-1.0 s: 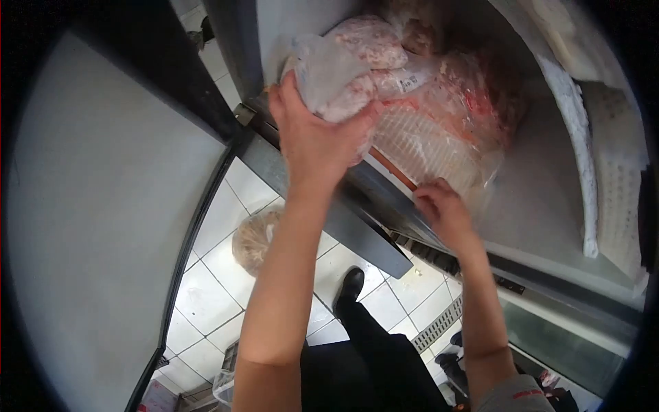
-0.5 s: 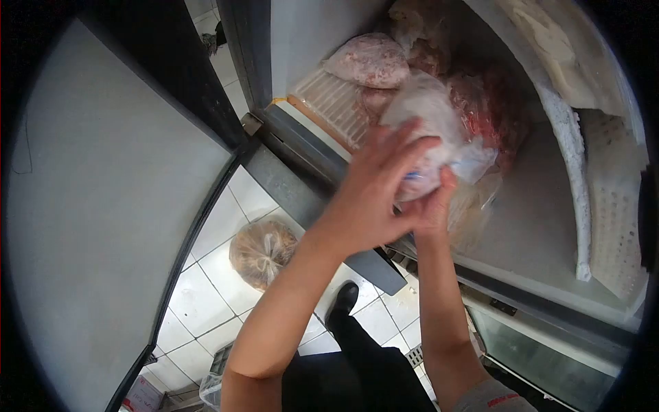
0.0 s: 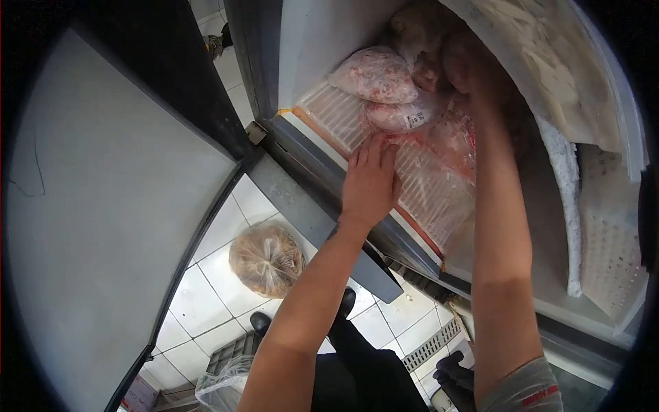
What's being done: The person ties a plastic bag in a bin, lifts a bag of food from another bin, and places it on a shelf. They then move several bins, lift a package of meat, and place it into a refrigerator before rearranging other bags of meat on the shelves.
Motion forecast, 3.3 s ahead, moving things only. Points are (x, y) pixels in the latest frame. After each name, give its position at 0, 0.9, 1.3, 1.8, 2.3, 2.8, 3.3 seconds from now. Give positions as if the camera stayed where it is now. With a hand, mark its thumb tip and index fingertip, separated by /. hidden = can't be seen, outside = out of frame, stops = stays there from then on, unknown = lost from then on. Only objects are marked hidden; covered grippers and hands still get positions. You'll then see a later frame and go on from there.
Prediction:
clear bag of pink speckled frozen meat: (376, 75) (362, 73) (357, 114) (321, 152) (307, 139) (421, 132) hidden
left hand: (394, 175)/(394, 146) (393, 174)/(392, 150) (396, 177)/(389, 150) (395, 177)/(387, 159) (391, 175)/(385, 150) stops
right hand: (464, 43)/(470, 40) (370, 92)/(379, 55) (403, 85)/(414, 64) (339, 125)/(337, 111) (309, 145)/(342, 101) (449, 139)/(428, 115) (486, 78)/(489, 76)

